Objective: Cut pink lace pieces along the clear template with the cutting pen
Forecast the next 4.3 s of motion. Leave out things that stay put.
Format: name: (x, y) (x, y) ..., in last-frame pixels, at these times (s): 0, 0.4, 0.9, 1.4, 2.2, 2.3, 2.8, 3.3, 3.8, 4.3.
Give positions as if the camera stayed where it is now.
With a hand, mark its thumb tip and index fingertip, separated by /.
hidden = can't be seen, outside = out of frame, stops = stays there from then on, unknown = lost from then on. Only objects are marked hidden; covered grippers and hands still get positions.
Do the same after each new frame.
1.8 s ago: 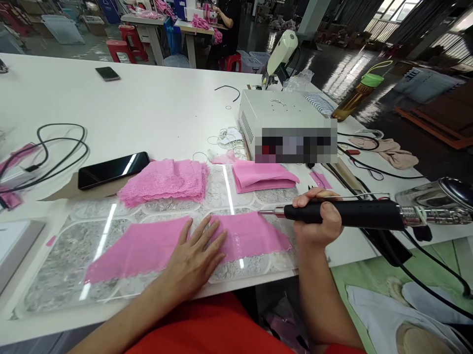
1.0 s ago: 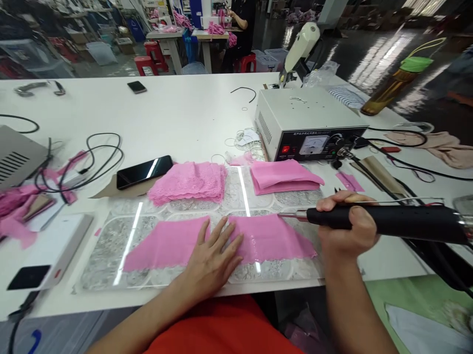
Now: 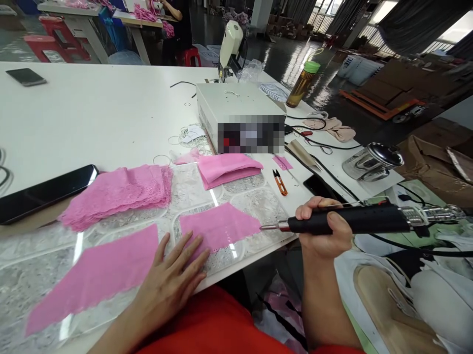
black cutting pen: (358, 220) (362, 218) (354, 217) (349, 216) (329, 211) (325, 209) (314, 203) (311, 206) (283, 202) (280, 200)
left hand: (205, 271)/(212, 251) (205, 270)/(212, 251) (203, 271)/(211, 252) (202, 270)/(211, 252) (206, 274)/(210, 252) (205, 273)/(210, 252) (205, 273)/(208, 252) (199, 276)/(203, 254) (191, 282)/(195, 259) (192, 282)/(196, 258)
right hand: (329, 216)/(321, 208) (331, 212)/(324, 206) (322, 212)/(318, 204) (318, 208)/(313, 204) (299, 205)/(297, 199) (296, 204)/(295, 199) (286, 199)/(286, 194) (286, 203)/(285, 197) (256, 196)/(258, 193) (253, 196)/(255, 193)

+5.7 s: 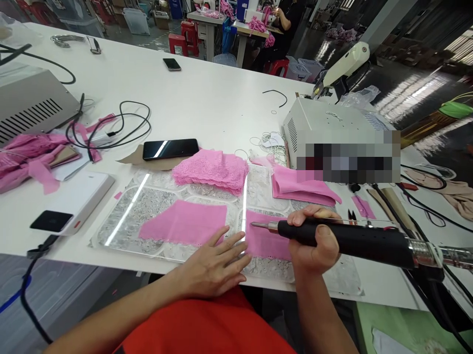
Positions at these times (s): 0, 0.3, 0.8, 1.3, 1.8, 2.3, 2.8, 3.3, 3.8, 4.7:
black cutting pen: (353, 241) (427, 273) (387, 276) (342, 280) stops
pink lined lace piece: (270, 238) (270, 238) (270, 238) (244, 220) (210, 219) (193, 228) (194, 228) (196, 227) (197, 229) (191, 229)
left hand: (245, 276)/(252, 259) (254, 274)/(260, 269) (331, 267)/(321, 270) (222, 197)/(221, 204) (166, 211)/(165, 219) (139, 236)/(144, 237) (143, 241)/(156, 239) (146, 238)/(159, 231) (158, 238)/(167, 223) (145, 226)/(147, 232)
right hand: (318, 227)/(319, 220) (401, 251)/(389, 238) unknown

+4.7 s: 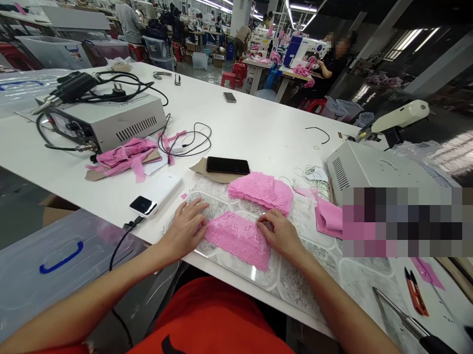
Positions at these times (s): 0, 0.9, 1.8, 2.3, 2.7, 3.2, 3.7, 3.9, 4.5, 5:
pink lined lace piece: (239, 237) (240, 225) (222, 169) stops
sheer pink lace piece: hidden hidden hidden hidden hidden (264, 189) (229, 227) stops
left hand: (204, 224)/(202, 229) (206, 215)/(207, 221) (198, 170)/(203, 174) (240, 187)/(240, 188) (261, 201)/(257, 192) (242, 188)/(248, 190) (204, 219)/(219, 216) (228, 195)/(231, 193) (232, 183)/(237, 186) (234, 183)/(236, 187)
right hand: (261, 221)/(259, 223) (266, 225)/(274, 236) (250, 164)/(246, 166) (276, 204)/(276, 203) (281, 198)/(279, 204) (283, 210)/(280, 214) (254, 219)/(251, 222) (253, 198)/(252, 196) (256, 193)/(254, 196) (248, 189)/(247, 194)

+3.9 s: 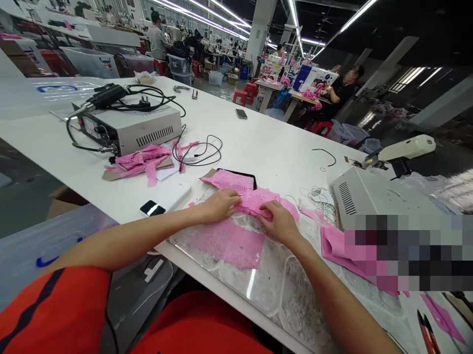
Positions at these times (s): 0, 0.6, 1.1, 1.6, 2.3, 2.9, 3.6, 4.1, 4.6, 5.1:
sheer pink lace piece: hidden hidden hidden (256, 203) (255, 200) (299, 203) (309, 240) (317, 265) (315, 287) (314, 285)
left hand: (235, 208)/(238, 206) (241, 197)/(244, 200) (242, 197)/(244, 201) (241, 197)/(241, 201) (238, 197)/(238, 200) (286, 210)/(281, 208) (273, 217)/(277, 216) (288, 253)/(285, 254) (291, 289)/(294, 281) (235, 257)/(247, 241)
right hand: (260, 214)/(259, 212) (263, 209)/(261, 212) (256, 205)/(254, 209) (260, 199)/(261, 205) (262, 193)/(261, 196) (321, 203)/(322, 204) (344, 263)/(345, 266) (347, 306)/(345, 313) (350, 331)/(356, 338) (315, 307)/(304, 289)

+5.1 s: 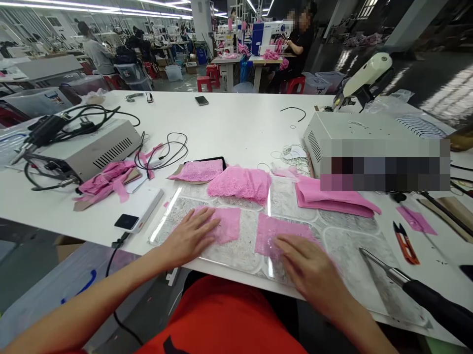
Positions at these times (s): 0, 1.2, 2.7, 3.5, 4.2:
sheer pink lace piece: (216, 225) (216, 224) (224, 231) stops
sheer pink lace piece: (282, 237) (294, 246) stops
left hand: (213, 238)/(222, 221) (212, 243)/(223, 224) (304, 204)/(309, 191) (321, 189)/(319, 180) (317, 183)/(315, 176)
right hand: (285, 255)/(273, 243) (236, 243)/(230, 242) (329, 196)/(321, 192) (328, 191)/(323, 190) (339, 188)/(330, 188)

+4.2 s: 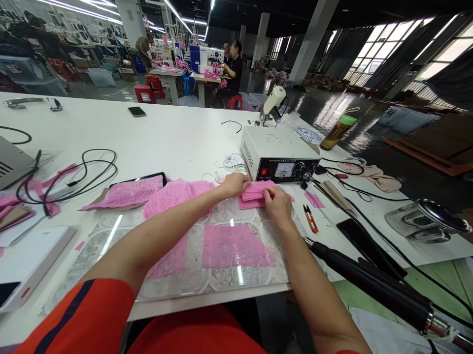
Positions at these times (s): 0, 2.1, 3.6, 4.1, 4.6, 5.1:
plain pink mesh piece: (258, 190) (235, 246) (227, 252) stops
plain pink mesh piece: hidden hidden (239, 240) (221, 243) (172, 245) (172, 245)
right hand: (267, 190)/(262, 190) (255, 226)/(249, 226) (271, 248)/(272, 246) (268, 254)/(270, 254) (212, 251)/(217, 242) (208, 242)/(209, 246)

